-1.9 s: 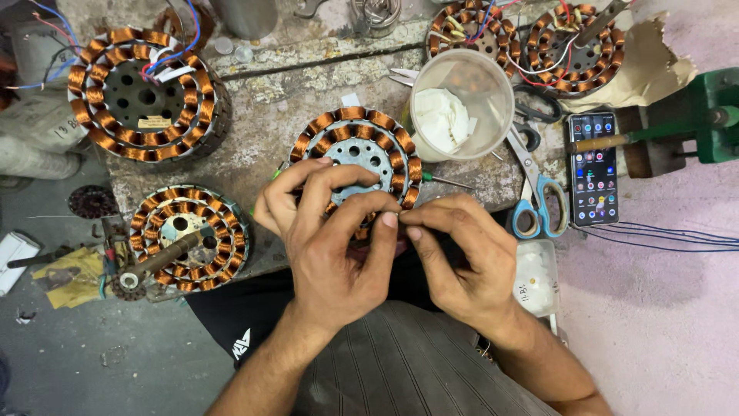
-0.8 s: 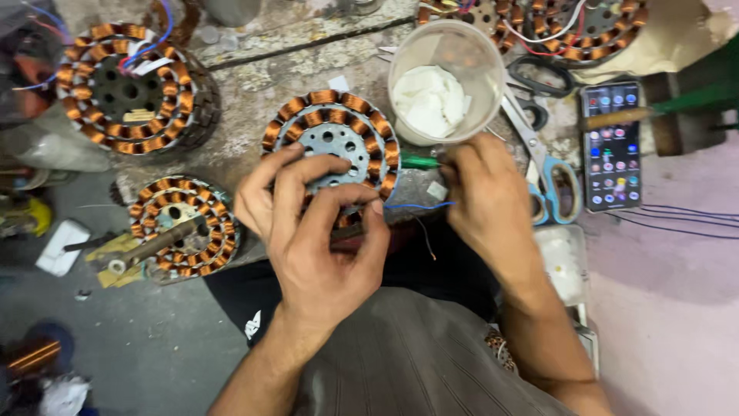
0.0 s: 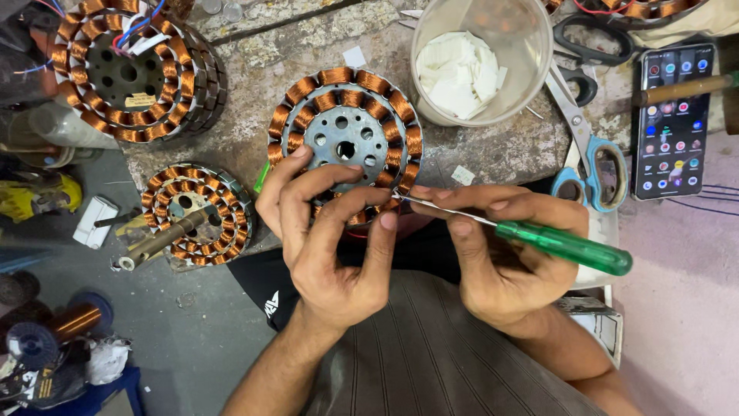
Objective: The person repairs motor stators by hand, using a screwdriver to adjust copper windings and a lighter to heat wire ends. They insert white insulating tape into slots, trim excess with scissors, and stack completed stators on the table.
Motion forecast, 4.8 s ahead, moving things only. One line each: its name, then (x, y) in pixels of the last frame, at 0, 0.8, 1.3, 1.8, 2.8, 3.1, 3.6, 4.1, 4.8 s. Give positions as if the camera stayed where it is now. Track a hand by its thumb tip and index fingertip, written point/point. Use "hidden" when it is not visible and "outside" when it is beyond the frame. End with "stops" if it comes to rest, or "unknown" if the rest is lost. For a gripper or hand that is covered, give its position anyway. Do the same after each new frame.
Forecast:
green-handled screwdriver: (514, 231) (513, 240) (515, 240) (513, 237) (497, 262) (507, 244) (504, 248) (482, 255) (520, 227)
left hand: (387, 213)/(379, 198) (389, 214)/(380, 201) (390, 215)/(381, 201) (392, 213)/(383, 203) (391, 213)/(386, 202) (389, 213)/(384, 202) (390, 217)/(386, 206) (393, 218)/(393, 204) (395, 215)/(392, 204)
right hand: (461, 216)/(511, 202) (451, 221)/(498, 210) (455, 221)/(503, 213) (457, 223)/(506, 216) (434, 234)/(468, 225) (440, 217)/(489, 207) (432, 222)/(454, 222) (424, 223)/(461, 213) (463, 215)/(509, 201)

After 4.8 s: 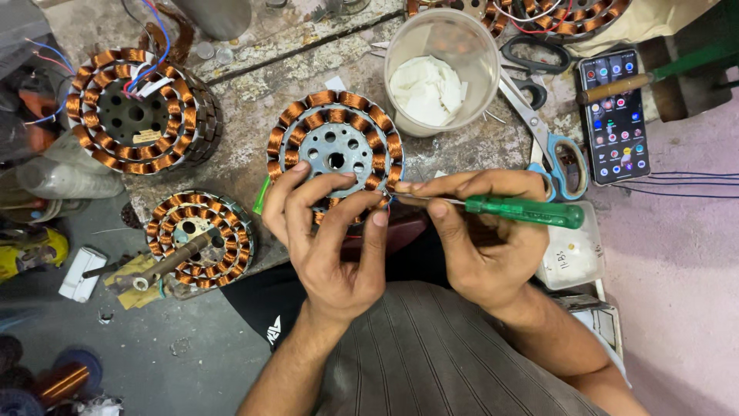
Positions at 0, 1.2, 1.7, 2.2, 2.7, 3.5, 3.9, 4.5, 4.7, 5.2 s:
copper-wound stator with red and blue leads: (335, 158) (336, 160) (331, 160) (338, 159) (337, 158) (345, 161) (338, 153) (345, 154) (340, 148) (341, 137)
green-handled screwdriver: (485, 206) (483, 203) (477, 217) (487, 196) (473, 227) (466, 234) (539, 230) (492, 108) stops
left hand: (379, 210)/(376, 200) (377, 211)/(375, 199) (378, 209)/(375, 200) (379, 209)/(379, 199) (383, 209)/(381, 195) (386, 213)/(382, 196) (392, 203)/(390, 183) (410, 205)/(355, 82) (405, 196)/(355, 78) (410, 191)/(361, 66)
right hand: (437, 202)/(473, 185) (436, 201)/(464, 185) (423, 207)/(452, 194) (438, 195)/(465, 182) (420, 207)/(446, 197) (416, 213)/(447, 197) (470, 200)/(505, 185) (545, 144)/(565, 121) (610, 146)/(654, 134) (607, 135)/(661, 111)

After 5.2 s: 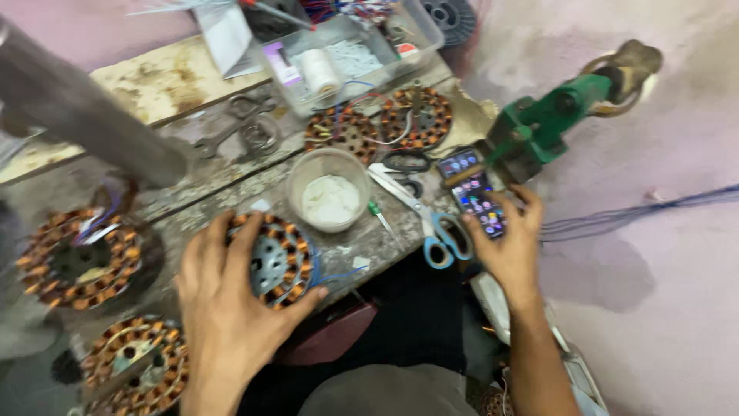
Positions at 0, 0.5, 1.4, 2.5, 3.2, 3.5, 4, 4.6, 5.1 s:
copper-wound stator with red and blue leads: (266, 260) (213, 301) (289, 286) (268, 258) (264, 243) (264, 243) (264, 243) (264, 243) (253, 261)
clear plastic tub of white insulation pieces: (329, 190) (329, 190) (329, 190) (316, 196) (152, 42) (135, 52) stops
stack of copper-wound stators: (87, 259) (87, 259) (87, 259) (87, 259) (87, 259) (93, 265) (82, 229) (13, 216) (33, 221)
left hand: (315, 291)/(254, 213) outside/(74, 271) outside/(152, 340) (164, 283)/(136, 255) (113, 326)/outside (101, 330)/outside (71, 302)/outside (68, 259)/outside (75, 256)/outside
right hand: (468, 217)/(492, 194) (344, 331)/(356, 275) (279, 403)/(206, 253) (327, 249)/(280, 150) (153, 85)/(135, 20) (183, 217)/(172, 195) (148, 211)/(124, 192) (99, 219)/(67, 191) (244, 350)/(131, 315)

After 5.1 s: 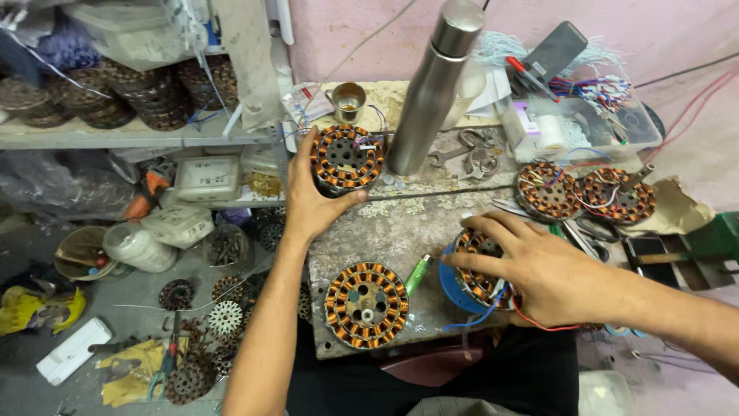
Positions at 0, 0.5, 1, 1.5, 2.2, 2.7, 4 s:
copper-wound stator with red and blue leads: (491, 263) (335, 157) (334, 157) (361, 145) stops
stack of copper-wound stators: (346, 162) (335, 180) (336, 179) (360, 174) stops
copper-wound stator without coloured leads: (366, 305) (366, 305) (366, 305) (366, 305) (473, 294) (561, 285) (597, 309)
metal shaft: (367, 313) (367, 313) (367, 313) (367, 313) (454, 274) (563, 272) (578, 301)
left hand: (367, 198)/(308, 130) (363, 198)/(288, 120) (366, 199)/(289, 123) (338, 253)/(296, 206) (474, 260)/(464, 259) (581, 263)/(566, 265) (569, 298)/(551, 291)
right hand: (498, 327)/(441, 253) (380, 202)/(312, 151) (372, 198)/(302, 140) (502, 333)/(498, 278) (545, 301)/(573, 252) (609, 354)/(574, 268) (655, 391)/(628, 274)

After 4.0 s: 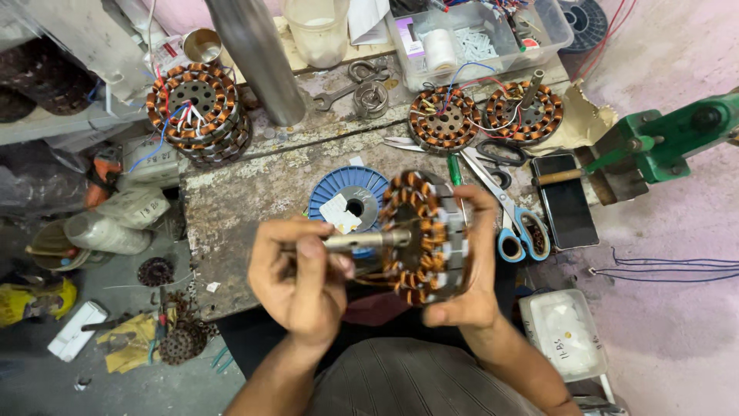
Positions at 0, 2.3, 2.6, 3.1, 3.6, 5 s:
copper-wound stator without coloured leads: (425, 238) outside outside (447, 363) outside (355, 407)
metal shaft: (360, 242) hidden outside (458, 394) outside outside
right hand: (439, 316)/(461, 195) outside outside (510, 328)/(462, 307) (420, 344)/(354, 369) (414, 344)/(357, 352)

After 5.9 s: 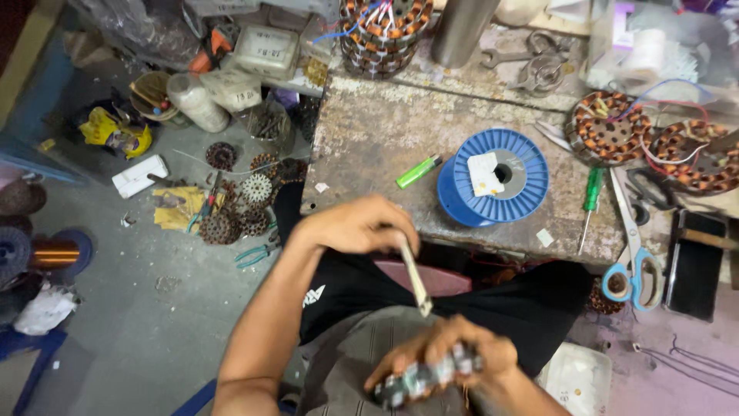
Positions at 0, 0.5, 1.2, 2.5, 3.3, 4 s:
copper-wound stator without coloured leads: (428, 376) (541, 222) (566, 164) (583, 162) (554, 155) (572, 149)
metal shaft: (413, 273) (360, 118) (359, 121) (508, 171) (507, 164) (531, 160)
left hand: (404, 243)/(413, 247) (336, 124)/(339, 110) (371, 128)/(365, 111) (516, 180)/(520, 147) (524, 178)/(528, 126) (516, 204)/(525, 183)
right hand: (492, 348)/(435, 358) (634, 233)/(578, 172) (654, 173)/(629, 112) (588, 176)/(604, 120) (633, 219)/(670, 140) (544, 244)/(640, 115)

